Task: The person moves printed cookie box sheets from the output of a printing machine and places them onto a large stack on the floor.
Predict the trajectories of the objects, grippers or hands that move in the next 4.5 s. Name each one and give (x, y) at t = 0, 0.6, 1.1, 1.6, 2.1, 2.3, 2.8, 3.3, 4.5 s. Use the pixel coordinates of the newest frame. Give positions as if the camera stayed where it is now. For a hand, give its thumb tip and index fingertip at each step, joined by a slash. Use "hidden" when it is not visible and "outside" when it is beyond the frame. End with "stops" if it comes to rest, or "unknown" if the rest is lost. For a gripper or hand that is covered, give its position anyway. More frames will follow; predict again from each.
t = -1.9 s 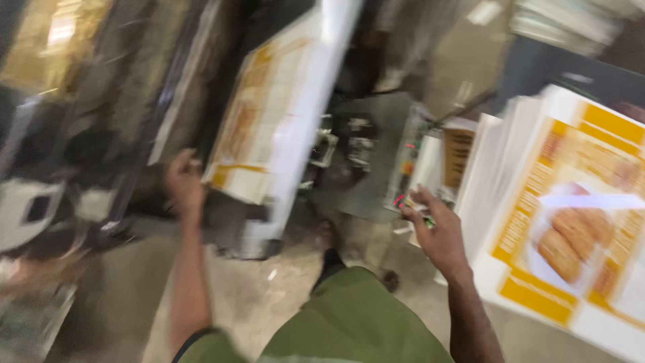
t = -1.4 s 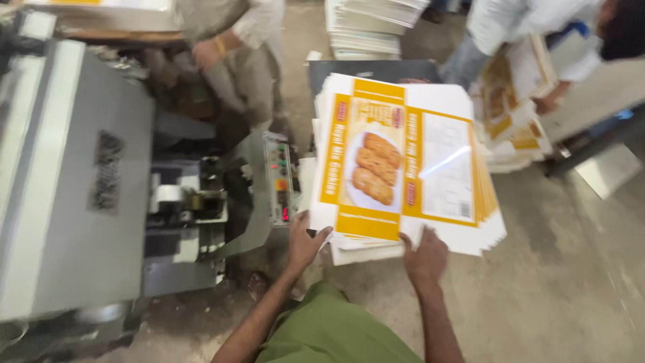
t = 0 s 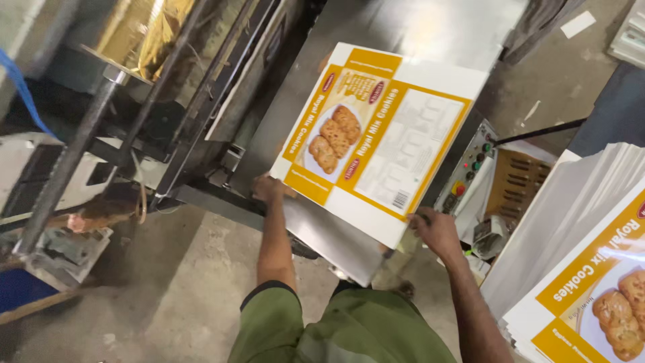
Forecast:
printed cookie box sheet: (375, 141) hidden hidden (401, 173) (401, 173) (401, 173) hidden hidden hidden
printed cookie box sheet: (600, 297) outside outside (504, 193) (536, 232) (631, 281) outside outside (343, 137)
left hand: (277, 175)/(274, 165) (484, 254)/(479, 244) (557, 302)/(561, 275) (363, 195)/(363, 182) (372, 244)/(376, 227) (420, 289)/(427, 273) (487, 325)/(500, 319) (491, 306)/(495, 288) (246, 173)/(242, 162)
right hand: (416, 218)/(418, 214) outside outside (542, 264)/(564, 255) (615, 327)/outside outside (625, 326)/outside (643, 361)/outside (457, 300)/(444, 261)

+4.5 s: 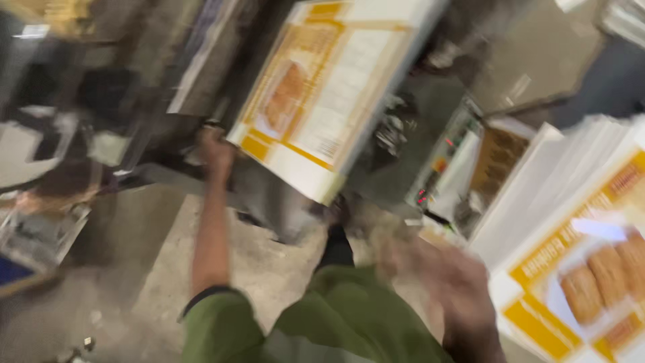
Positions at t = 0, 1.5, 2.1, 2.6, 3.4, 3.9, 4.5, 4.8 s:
printed cookie box sheet: (590, 272) (434, 130) (338, 76) hidden hidden hidden hidden hidden
printed cookie box sheet: hidden (580, 265) (580, 265) (620, 243) (588, 208) (377, 102) hidden hidden
printed cookie box sheet: hidden hidden hidden hidden (617, 271) (617, 271) (642, 241) (629, 267)
left hand: (222, 136)/(217, 125) (317, 153)/(316, 137) (253, 118)/(248, 122) (421, 201)/(421, 186) (424, 175)/(424, 147) (282, 140)/(281, 128) (291, 111)/(298, 104) (468, 248)/(463, 225)
right hand: (423, 273)/(414, 234) (473, 203)/(494, 189) (381, 157)/(389, 142) (601, 336)/(639, 353) (583, 318)/(591, 308) (413, 181)/(426, 172) (524, 253)/(566, 247) (553, 343)/(596, 357)

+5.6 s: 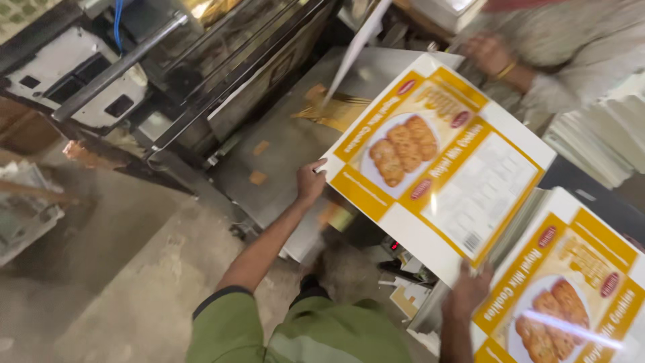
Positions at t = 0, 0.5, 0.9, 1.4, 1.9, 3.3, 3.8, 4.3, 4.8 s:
printed cookie box sheet: (438, 166) (356, 120) (315, 76) hidden hidden hidden hidden hidden hidden
printed cookie box sheet: (569, 302) (569, 302) (569, 302) (544, 292) (530, 246) hidden hidden hidden hidden
printed cookie box sheet: hidden hidden hidden hidden outside (539, 265) (573, 288) (429, 139) (345, 104)
left hand: (325, 170)/(326, 156) (263, 136)/(263, 128) (267, 108)/(274, 98) (437, 289)/(439, 262) (417, 204)/(427, 176) (371, 186)/(374, 175) (460, 251)/(464, 235) (316, 151)/(318, 135) (252, 127)/(253, 118)
right hand: (465, 261)/(479, 254) (370, 191)/(381, 187) (418, 222)/(441, 213) (494, 352)/outside outside/(548, 357) (514, 343)/outside outside (470, 239)/(484, 234) (367, 172)/(377, 170)

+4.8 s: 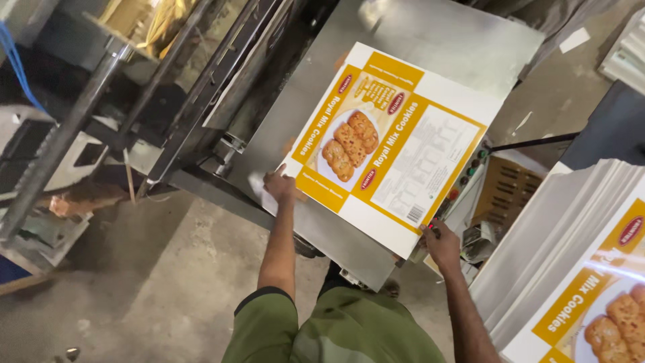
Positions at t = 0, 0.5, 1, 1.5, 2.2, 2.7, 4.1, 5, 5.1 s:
printed cookie box sheet: (600, 302) (613, 299) (605, 277) (634, 298) (380, 135) hidden hidden hidden hidden
printed cookie box sheet: hidden hidden hidden hidden (577, 267) (577, 267) (414, 151) hidden hidden
printed cookie box sheet: hidden hidden hidden hidden hidden hidden (614, 283) outside (637, 291)
left hand: (285, 174)/(283, 163) (409, 252)/(407, 216) (498, 313)/(495, 294) (548, 295)/(548, 267) (274, 164)/(273, 154) (254, 155)/(260, 145) (309, 177)/(309, 167) (383, 190)/(387, 184) (478, 268)/(472, 244)
right hand: (422, 225)/(430, 217) outside outside outside (416, 208)/(425, 201) (448, 304)/(440, 294) (452, 212)/(470, 201) outside outside

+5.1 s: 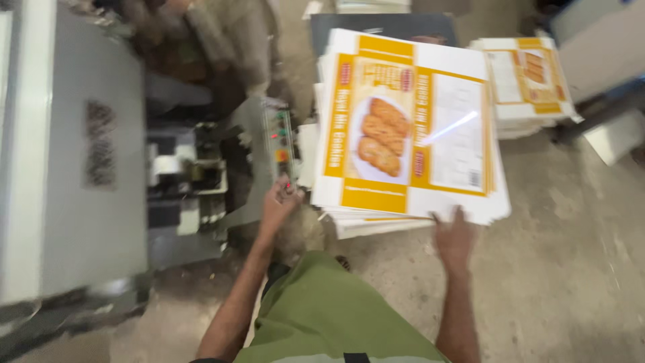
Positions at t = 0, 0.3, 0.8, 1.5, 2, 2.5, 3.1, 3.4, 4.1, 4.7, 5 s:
printed cookie box sheet: (405, 126) (430, 128) (314, 105) (142, 140) hidden hidden outside hidden hidden hidden hidden
printed cookie box sheet: hidden hidden (419, 149) (419, 149) (419, 149) (435, 161) (214, 108) (200, 135) hidden hidden hidden
printed cookie box sheet: hidden hidden hidden hidden hidden hidden (340, 156) (340, 156) (340, 156) (484, 205) (394, 146)
left hand: (294, 188)/(282, 173) (346, 193)/(334, 174) (198, 185)/(189, 169) (68, 235)/(60, 229) (128, 185)/(125, 176) (340, 205)/(339, 182) (126, 225)/(111, 212) (128, 238)/(111, 229) (109, 197)/(112, 187) (370, 221)/(367, 198) (264, 181)/(256, 155)
right hand: (430, 213)/(459, 205) (449, 219)/(467, 213) (394, 190)/(393, 178) (212, 197)/(222, 185) (413, 210)/(449, 200) (462, 275)/(491, 281) (287, 161)/(291, 145) (265, 188)/(275, 170) (413, 218)/(445, 205) (472, 280)/(508, 285) (447, 222)/(455, 206)

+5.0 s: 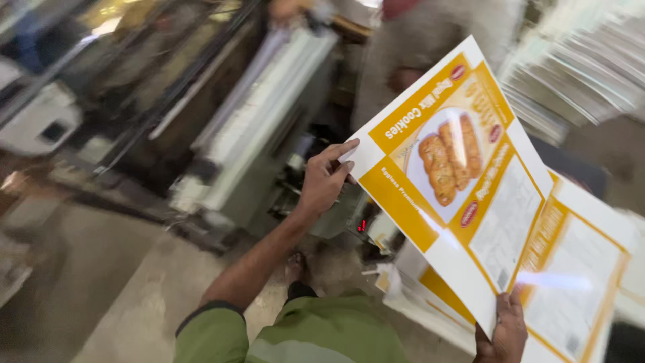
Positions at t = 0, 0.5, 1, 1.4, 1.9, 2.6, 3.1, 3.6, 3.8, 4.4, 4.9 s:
printed cookie box sheet: (466, 182) (320, 153) (283, 147) hidden hidden hidden hidden hidden hidden hidden hidden
printed cookie box sheet: (559, 282) (559, 282) (559, 282) (550, 258) (549, 285) (340, 167) (305, 151) (295, 144) (290, 141) (270, 127) hidden
printed cookie box sheet: hidden hidden hidden hidden hidden (475, 224) (475, 224) (525, 251) (535, 270) (475, 213) (311, 151)
left hand: (350, 167)/(355, 146) (244, 203)/(239, 190) (216, 192)/(209, 179) (332, 199)/(335, 194) (441, 281)/(435, 260) (258, 207)/(257, 196) (228, 184)/(222, 183) (360, 218)/(358, 208) (422, 283)/(413, 259) (354, 202)/(350, 181) (237, 194)/(235, 184)
right hand: (495, 297)/(509, 284) (364, 206)/(376, 198) (342, 221)/(346, 207) (528, 332)/(570, 338) outside (380, 219)/(392, 208) (339, 202)/(344, 193) (516, 336)/(555, 343) (505, 348)/(538, 354) (513, 300)/(518, 295) (355, 216)/(367, 209)

